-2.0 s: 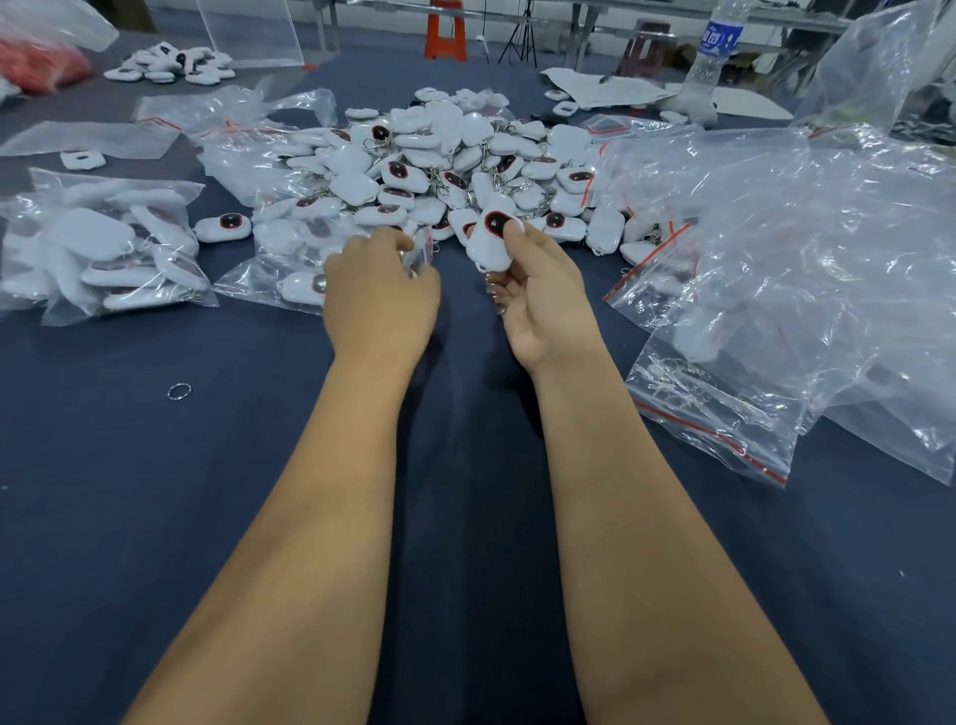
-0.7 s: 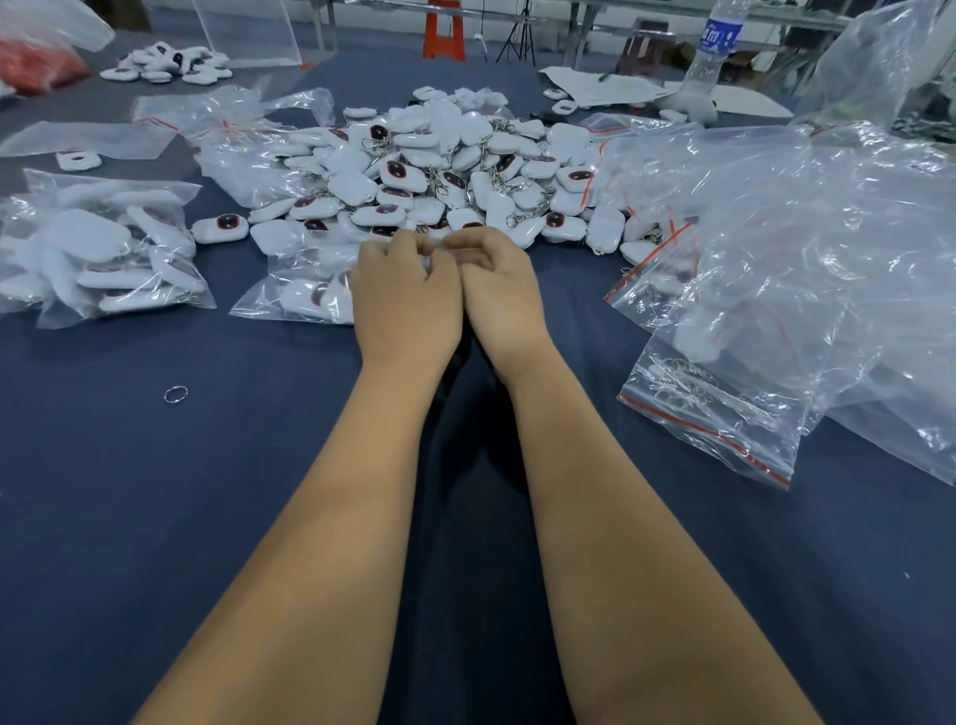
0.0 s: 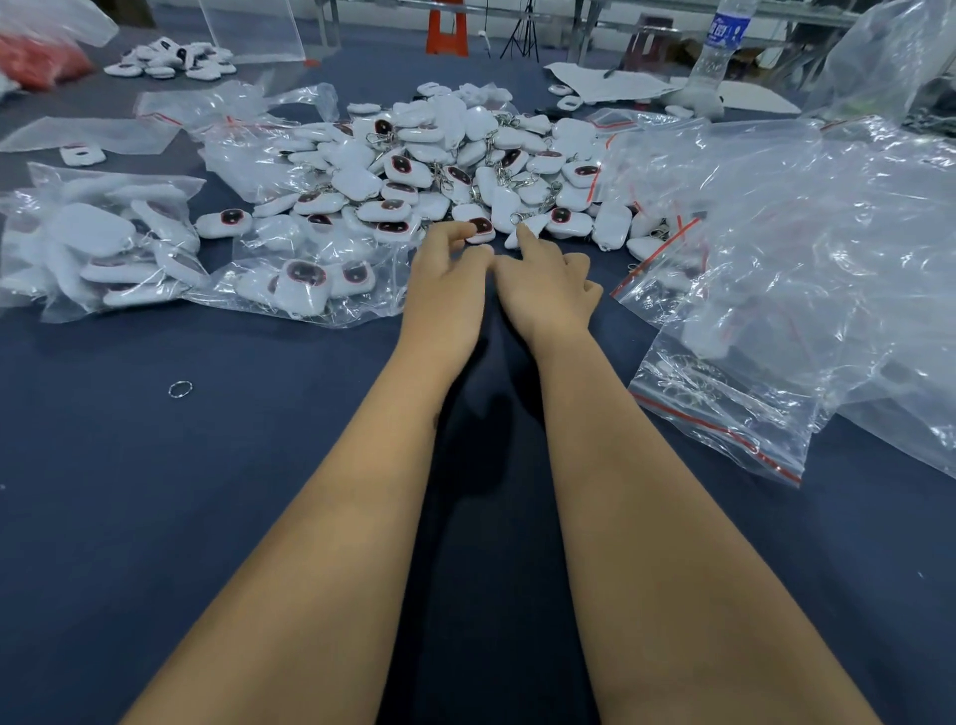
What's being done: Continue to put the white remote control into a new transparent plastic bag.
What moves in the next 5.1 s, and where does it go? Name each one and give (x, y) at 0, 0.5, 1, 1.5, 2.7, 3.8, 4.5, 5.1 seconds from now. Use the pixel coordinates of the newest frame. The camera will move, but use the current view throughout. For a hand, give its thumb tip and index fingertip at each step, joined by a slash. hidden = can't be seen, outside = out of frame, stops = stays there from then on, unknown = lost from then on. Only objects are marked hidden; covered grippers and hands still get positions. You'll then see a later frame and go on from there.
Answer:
clear zip bag with white remotes: (306, 277) (306, 277) (306, 277) (306, 277) (306, 277) (302, 282) (316, 278) (351, 280)
pair of white keychain remotes: (526, 229) (513, 240) (489, 243) (480, 251) (484, 252) (513, 219) (446, 236) hidden
left hand: (482, 252)/(485, 226) (484, 269)/(493, 228) (465, 238)/(478, 215) (471, 260)/(486, 246) (482, 253)/(505, 235) (415, 272)/(423, 245) (437, 228)/(447, 203) (468, 278)/(478, 262)
right hand: (506, 259)/(519, 221) (510, 238)/(519, 229) (480, 253)/(475, 229) (476, 277)/(467, 221) (487, 261)/(473, 226) (514, 216)/(519, 217) (453, 268)/(432, 258) (514, 282)/(497, 235)

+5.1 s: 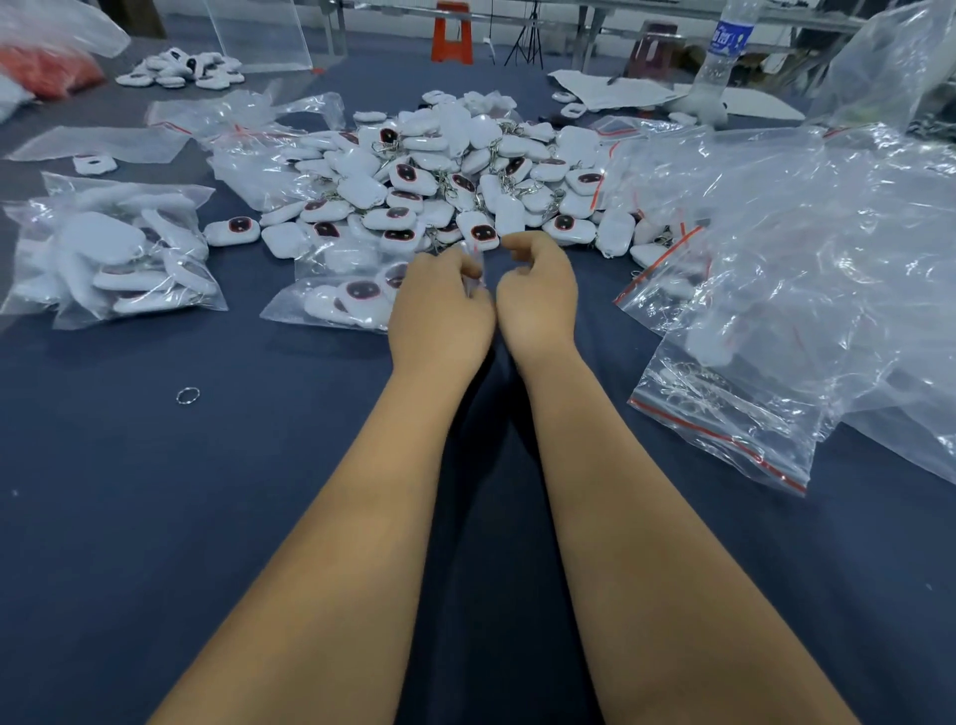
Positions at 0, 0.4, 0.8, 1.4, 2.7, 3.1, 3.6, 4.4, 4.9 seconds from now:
clear zip bag with white remotes: (356, 288) (302, 277) (301, 284) (301, 284) (301, 284) (301, 284) (301, 284) (298, 282) (324, 292)
pair of white keychain remotes: (478, 230) (473, 229) (489, 264) (486, 275) (490, 281) (490, 280) (489, 279) (481, 247) (495, 230)
left hand: (471, 286)/(482, 270) (423, 289)/(410, 264) (420, 269)/(424, 229) (482, 300)/(487, 253) (481, 281)/(498, 262) (484, 282)/(498, 265) (480, 281)/(496, 263) (411, 240)/(419, 212) (437, 272)/(439, 240)
right hand: (517, 290)/(500, 243) (465, 261)/(479, 221) (483, 278)/(494, 236) (506, 299)/(496, 251) (495, 281)/(495, 260) (500, 288)/(494, 261) (499, 286)/(493, 261) (489, 253)/(497, 244) (496, 241)/(504, 238)

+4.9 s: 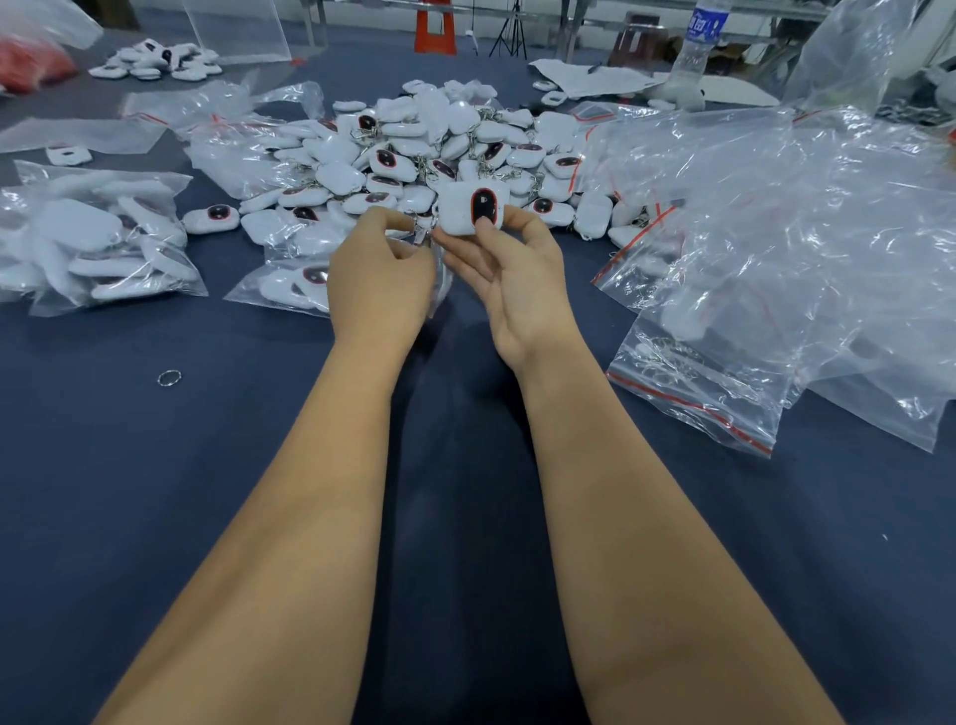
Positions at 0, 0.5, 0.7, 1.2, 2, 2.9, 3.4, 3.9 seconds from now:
clear zip bag with white remotes: (303, 274) (305, 268) (306, 268) (349, 244) (292, 276) (269, 261) (306, 260) (315, 258)
pair of white keychain remotes: hidden hidden hidden hidden hidden (441, 232) (489, 251) (464, 245)
left hand: (416, 252)/(417, 221) (423, 217)/(428, 189) (423, 208)/(428, 187) (322, 216)/(324, 192) (383, 270)/(391, 236) (352, 259)/(369, 244) (415, 279)/(454, 266) (447, 256)/(455, 267)
right hand: (473, 220)/(481, 218) (429, 271)/(404, 258) (443, 263)/(430, 251) (469, 235)/(448, 226) (444, 280)/(412, 247) (428, 239)/(425, 224) (495, 254)/(482, 239) (468, 273)/(458, 231)

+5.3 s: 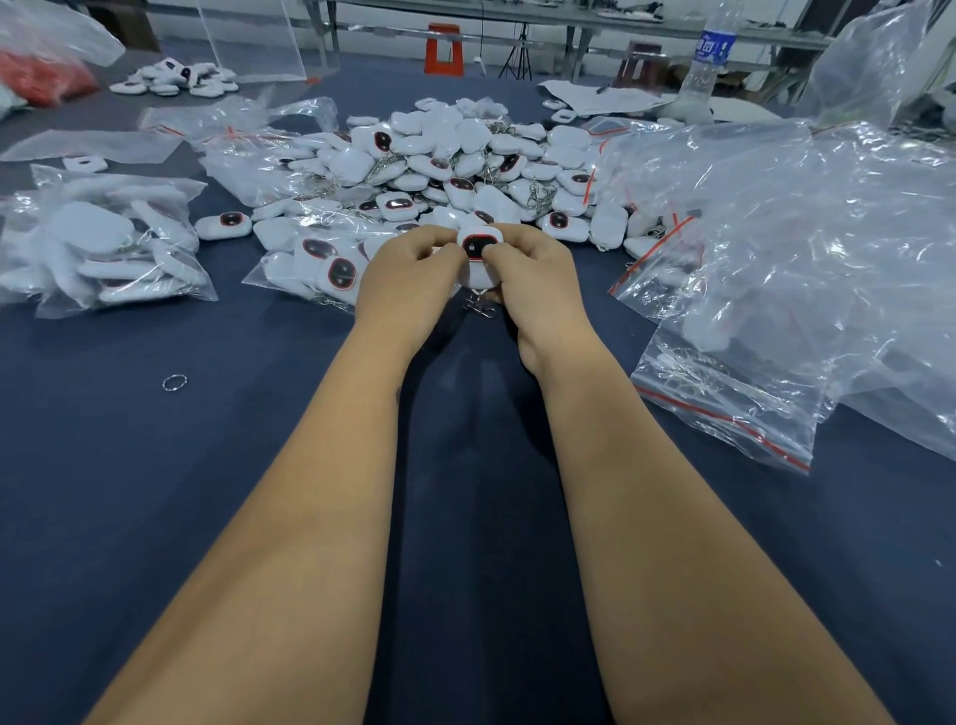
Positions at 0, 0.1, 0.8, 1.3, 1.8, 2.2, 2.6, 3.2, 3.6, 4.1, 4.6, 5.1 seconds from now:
clear zip bag with white remotes: (329, 262) (329, 262) (319, 266) (316, 267) (317, 269) (315, 270) (340, 272) (296, 263) (313, 264) stops
pair of white keychain remotes: (480, 256) (478, 255) (507, 219) (467, 222) (459, 255) hidden hidden hidden hidden hidden hidden hidden
pair of white keychain remotes: hidden hidden hidden hidden hidden hidden (485, 267) (486, 276) (498, 253) (479, 248) (474, 252) (480, 257)
left hand: (465, 260)/(483, 259) (469, 248)/(486, 247) (428, 254)/(422, 216) (422, 225)/(428, 215) (437, 209)/(437, 192) (434, 201)/(437, 189) (440, 268)/(449, 235) (424, 255)/(406, 203) (446, 260)/(468, 208) (477, 274)/(492, 236) (471, 263)/(478, 226) (472, 256)/(487, 231)
right hand: (482, 253)/(471, 239) (482, 261)/(468, 240) (511, 228)/(520, 220) (461, 241)/(484, 239) (445, 267)/(481, 285) (448, 266)/(419, 260) (529, 280)/(501, 232) (467, 286)/(479, 269) (494, 270)/(520, 202) (493, 263)/(502, 216) (489, 262)/(481, 233) (488, 265)/(482, 239)

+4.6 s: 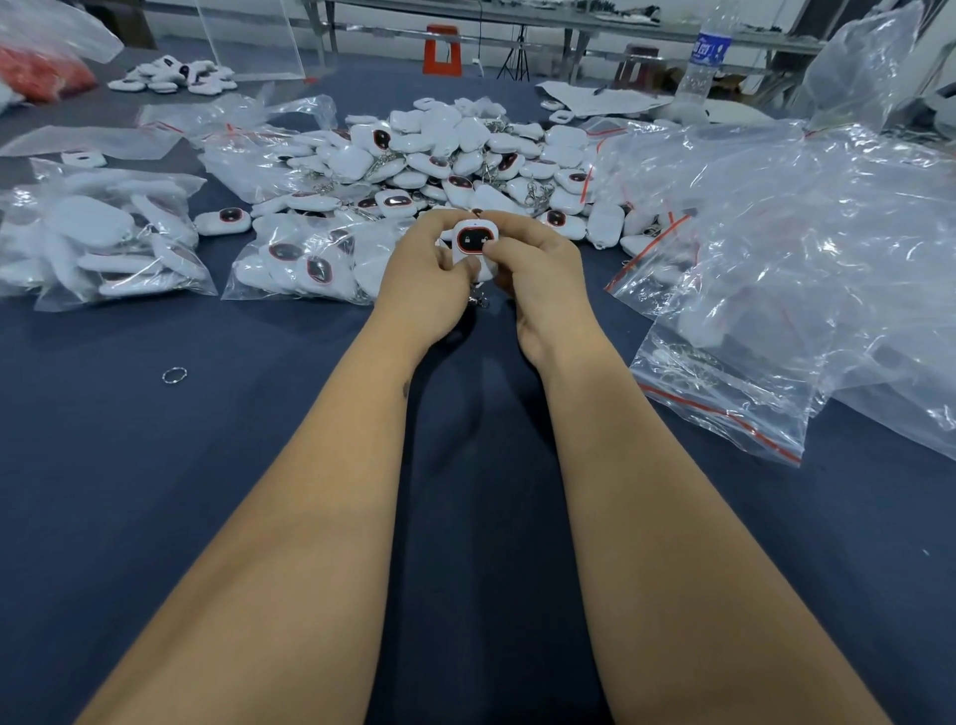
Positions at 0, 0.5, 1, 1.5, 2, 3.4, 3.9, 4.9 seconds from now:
clear zip bag with white remotes: (314, 259) (314, 259) (314, 259) (314, 259) (314, 259) (353, 282) (363, 283) (307, 276)
left hand: (470, 259)/(477, 222) (472, 252)/(486, 227) (477, 251)/(495, 234) (466, 247)/(481, 241) (469, 242)/(490, 230) (459, 240)/(484, 221) (508, 313)/(490, 265) (419, 284)/(437, 234)
right hand: (488, 258)/(481, 230) (487, 261)/(481, 235) (492, 265)/(484, 237) (488, 260)/(480, 229) (486, 257)/(477, 231) (488, 240)/(468, 262) (509, 215)/(504, 217) (489, 285)/(464, 245)

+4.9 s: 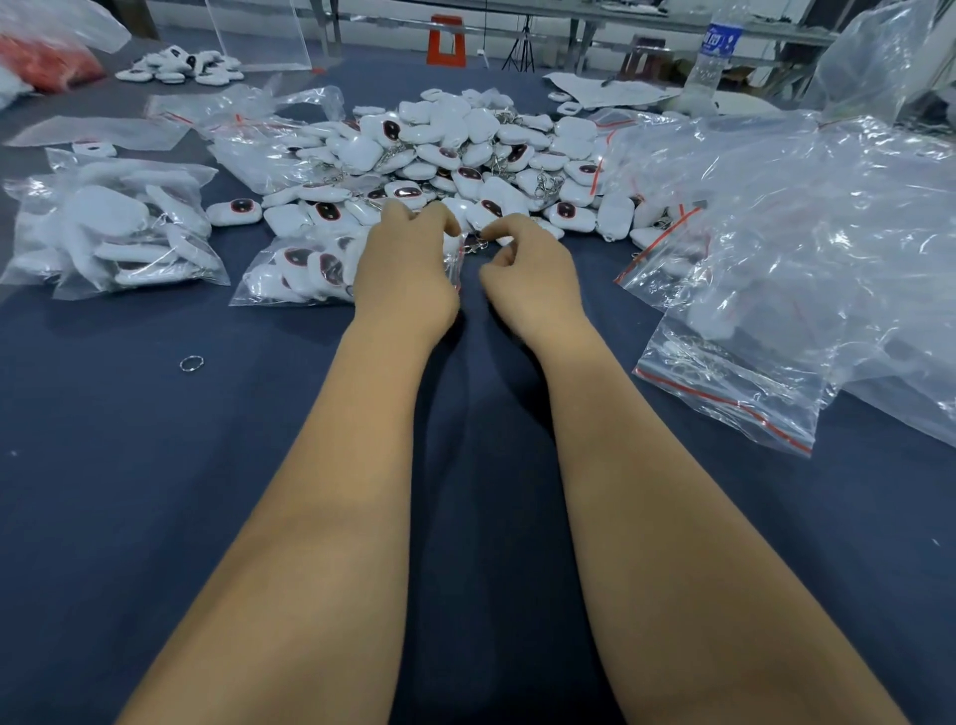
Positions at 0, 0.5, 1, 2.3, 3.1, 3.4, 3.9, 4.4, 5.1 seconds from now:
clear zip bag with white remotes: (321, 266) (295, 261) (304, 260) (304, 260) (304, 260) (304, 260) (304, 260) (292, 260) (310, 264)
pair of white keychain remotes: hidden (509, 251) (494, 261) (480, 238) (482, 237) (484, 236) (484, 237) (510, 219) (482, 199)
left hand: (431, 276)/(449, 225) (407, 247)/(423, 228) (454, 259)/(471, 214) (470, 243)/(496, 217) (473, 246)/(491, 219) (475, 236)/(498, 210) (474, 234)/(493, 209) (422, 242)/(420, 224) (432, 227)/(431, 191)
right hand: (500, 277)/(475, 237) (516, 271)/(520, 226) (504, 271)/(491, 234) (476, 254)/(464, 236) (487, 233)/(472, 229) (486, 230)/(472, 228) (487, 235)/(472, 230) (513, 215)/(519, 219) (489, 214)/(484, 203)

